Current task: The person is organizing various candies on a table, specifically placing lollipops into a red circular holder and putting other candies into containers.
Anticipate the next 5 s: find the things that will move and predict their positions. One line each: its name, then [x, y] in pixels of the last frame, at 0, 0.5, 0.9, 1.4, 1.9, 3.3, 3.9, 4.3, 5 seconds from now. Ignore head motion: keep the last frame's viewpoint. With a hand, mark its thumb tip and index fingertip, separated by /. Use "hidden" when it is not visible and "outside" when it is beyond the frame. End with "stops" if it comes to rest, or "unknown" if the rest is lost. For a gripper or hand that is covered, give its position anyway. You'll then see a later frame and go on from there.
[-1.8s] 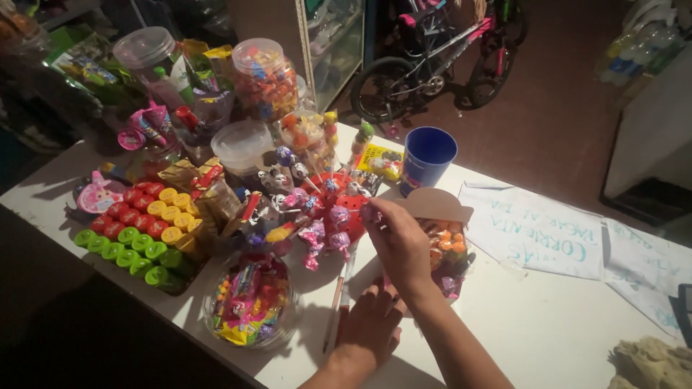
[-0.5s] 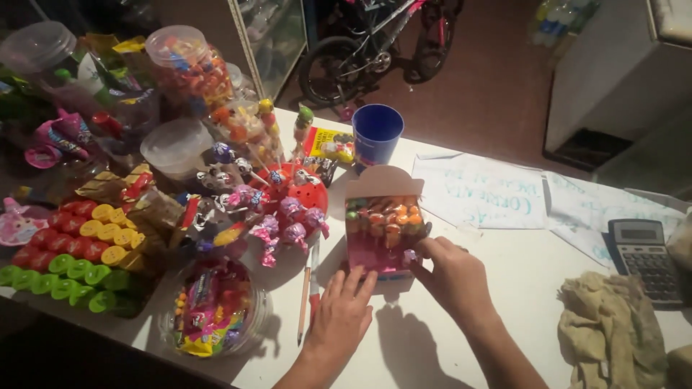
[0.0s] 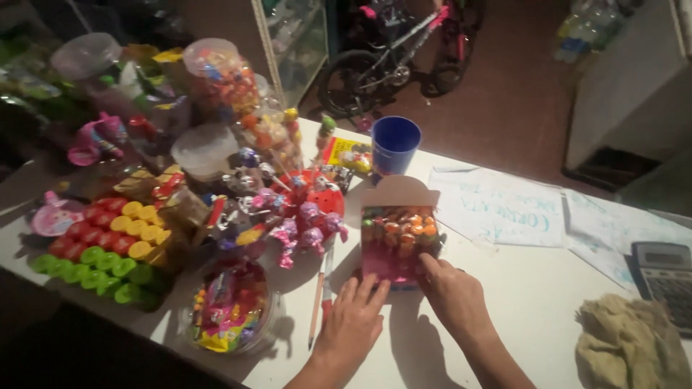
pink cardboard candy display box: [398, 240] [398, 239] [398, 237] [398, 237] [416, 232] [412, 234] [411, 240] [455, 245] [459, 244]
pink-purple wrapped lollipop: hidden hidden hidden [423, 246] [350, 188] [347, 193] stops
dark-topped gummy candy skewer: [437, 241] [437, 241] [437, 241] hidden hidden hidden hidden [502, 257] [535, 261]
left hand: [378, 316]/[386, 281] [378, 313]/[385, 281] [375, 311]/[384, 282] [376, 311]/[385, 279] [377, 318]/[383, 280] [376, 316]/[384, 279] [387, 312]/[397, 279] [423, 314]/[437, 282] [420, 315]/[436, 281]
right hand: [418, 275]/[426, 269] [422, 280]/[415, 260] [420, 282]/[414, 259] [421, 261]/[424, 237] [343, 193]/[348, 177] [361, 210]/[358, 174] [469, 263]/[479, 242] [479, 268]/[505, 255] [540, 262]/[542, 251]

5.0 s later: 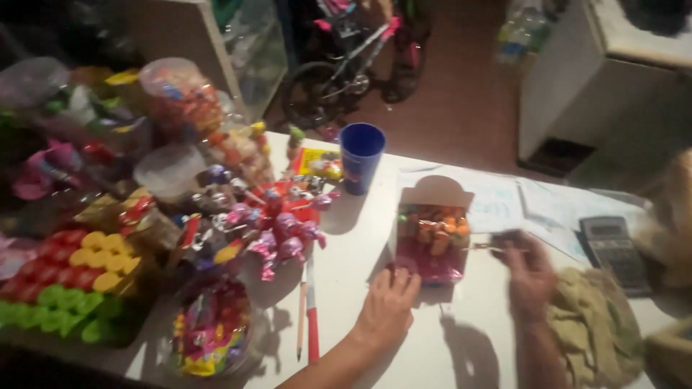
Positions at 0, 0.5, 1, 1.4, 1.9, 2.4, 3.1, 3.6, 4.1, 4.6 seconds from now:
pink cardboard candy display box: [432, 238] [440, 227] [442, 230] [442, 230] [442, 230] [444, 229] [434, 244] [435, 256] [428, 261] [440, 273]
dark-topped gummy candy skewer: [502, 245] [370, 173] [319, 156] [316, 158] [320, 158] [321, 158] [325, 166] stops
left hand: [404, 310]/[416, 276] [410, 312]/[412, 275] [411, 313]/[410, 283] [413, 314]/[411, 280] [413, 315]/[413, 280] [413, 315]/[413, 281] [416, 317]/[414, 282] [422, 329]/[428, 307] [444, 321]/[393, 245] [476, 326]/[413, 251]
right hand: [506, 245]/[507, 235] [377, 176]/[375, 162] [325, 159]/[318, 149] [321, 162]/[314, 153] [323, 167]/[317, 154] [331, 159]/[314, 160] [495, 223]/[502, 205] [440, 280]/[452, 269] [440, 283]/[444, 283] [476, 283]/[488, 273]

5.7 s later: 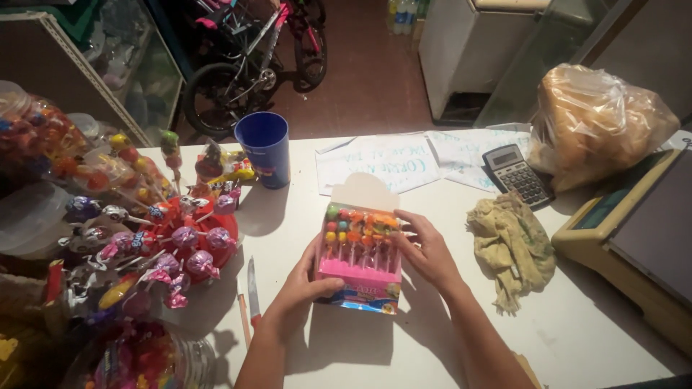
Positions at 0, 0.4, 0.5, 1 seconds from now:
pink cardboard candy display box: [361, 251] [361, 260] [363, 261] [367, 270]
left hand: [359, 286]/[329, 229] [340, 292]/[325, 230] [338, 293]/[324, 230] [334, 291]/[334, 236]
right hand: [392, 235]/[397, 209] [378, 266]/[385, 218] [375, 273]/[384, 220] [371, 277]/[385, 231]

